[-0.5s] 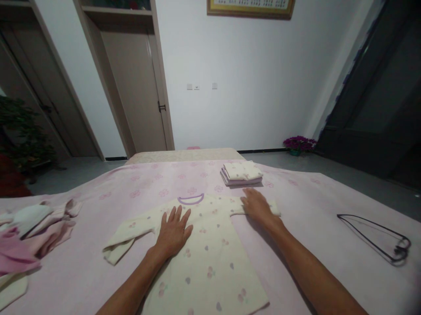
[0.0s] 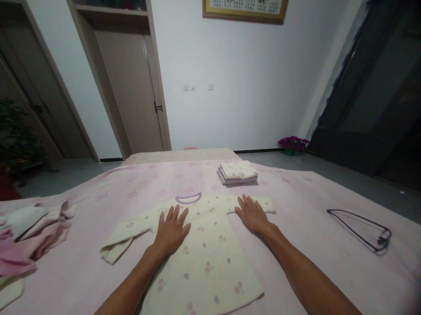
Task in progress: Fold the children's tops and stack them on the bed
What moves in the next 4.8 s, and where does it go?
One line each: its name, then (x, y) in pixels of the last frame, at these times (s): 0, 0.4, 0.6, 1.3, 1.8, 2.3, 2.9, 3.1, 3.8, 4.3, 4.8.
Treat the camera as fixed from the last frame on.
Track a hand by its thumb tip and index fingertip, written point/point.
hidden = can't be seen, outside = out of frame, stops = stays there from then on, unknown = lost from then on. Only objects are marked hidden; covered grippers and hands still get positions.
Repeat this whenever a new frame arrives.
right hand: (237, 209)/(240, 199) (260, 208)/(259, 201) (253, 212)/(247, 211) (229, 203)/(228, 198) (207, 216)/(208, 204) (207, 215)/(208, 203) (207, 215)/(208, 204) (207, 215)/(208, 204) (208, 215)/(208, 203) (208, 216)/(209, 204) (217, 191)/(217, 194)

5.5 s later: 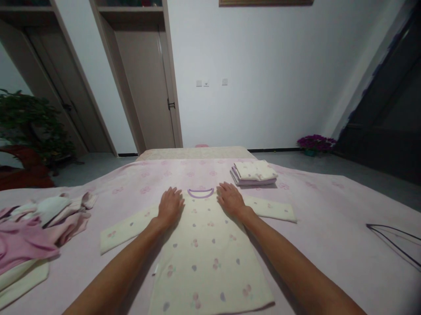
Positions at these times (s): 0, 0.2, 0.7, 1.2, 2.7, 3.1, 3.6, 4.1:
left hand: (181, 200)/(181, 194) (199, 219)/(197, 206) (186, 270)/(195, 242) (211, 314)/(222, 271) (190, 206)/(187, 194) (182, 203)/(179, 195) stops
right hand: (219, 198)/(218, 190) (210, 219)/(207, 204) (230, 299)/(211, 264) (224, 276)/(215, 248) (193, 253)/(190, 231) (199, 241)/(197, 223) (210, 201)/(214, 191) (218, 196)/(222, 188)

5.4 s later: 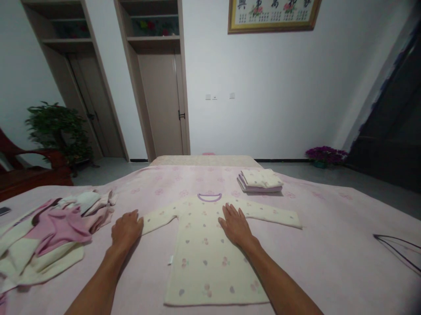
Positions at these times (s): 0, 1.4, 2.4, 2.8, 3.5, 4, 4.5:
cream patterned long-sleeve top with purple collar: (212, 238) (212, 241) (223, 240) (222, 239) (221, 235) stops
left hand: (143, 216)/(139, 211) (182, 233)/(181, 234) (209, 256)/(210, 258) (200, 235)/(201, 223) (194, 208)/(195, 200) (194, 201)/(195, 199) (195, 203)/(195, 199)
right hand: (221, 219)/(224, 208) (217, 218)/(213, 216) (242, 196)/(238, 195) (229, 202)/(227, 206) (202, 246)/(204, 248) (199, 257)/(200, 257) (200, 266)/(196, 266)

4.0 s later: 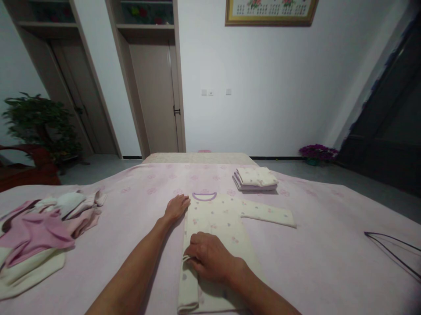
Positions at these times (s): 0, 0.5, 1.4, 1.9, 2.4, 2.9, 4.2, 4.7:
left hand: (188, 201)/(189, 199) (189, 202)/(188, 198) (187, 202)/(187, 194) (193, 204)/(195, 203) (192, 204)/(194, 200) (182, 231)/(184, 234) (196, 307)/(195, 313) (180, 256)/(186, 257)
right hand: (191, 262)/(192, 262) (192, 272)/(188, 271) (184, 283)/(184, 277) (185, 283)/(184, 277) (193, 258)/(188, 259) (194, 257)/(190, 260) (201, 272)/(193, 274) (195, 275)/(199, 279)

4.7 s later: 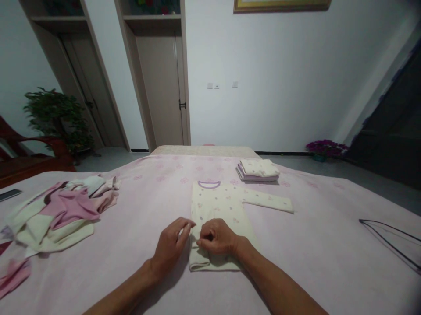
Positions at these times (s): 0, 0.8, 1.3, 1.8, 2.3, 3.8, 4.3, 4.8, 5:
left hand: (189, 226)/(194, 228) (207, 199)/(200, 189) (219, 244)/(218, 221) (216, 235)/(218, 219) (225, 198)/(221, 195) (209, 201)/(216, 195) (225, 224)/(236, 219) (235, 240)/(236, 240) (234, 240)/(235, 242)
right hand: (201, 243)/(205, 247) (202, 259)/(199, 256) (254, 193)/(251, 190) (281, 199)/(281, 198) (220, 191)/(217, 189) (232, 192)/(227, 189) (220, 188)/(220, 191) (226, 190)/(223, 188) (228, 189)/(226, 184)

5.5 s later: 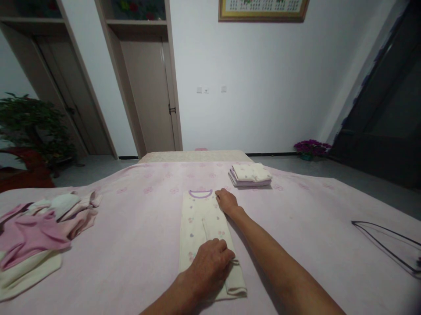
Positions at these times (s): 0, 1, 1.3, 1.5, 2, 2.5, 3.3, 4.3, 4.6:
left hand: (227, 262)/(229, 266) (232, 291)/(234, 273) (215, 282)/(222, 264) (194, 264)/(201, 252) (196, 278)/(205, 272) (191, 260)/(194, 269) (195, 268)/(197, 270) (229, 299)/(231, 292) (229, 299)/(232, 293)
right hand: (218, 197)/(216, 197) (212, 212)/(210, 202) (210, 229)/(208, 213) (211, 246)/(207, 224) (213, 268)/(207, 242) (218, 263)/(210, 261) (223, 248)/(218, 247) (258, 295)/(250, 296) (255, 295)/(249, 295)

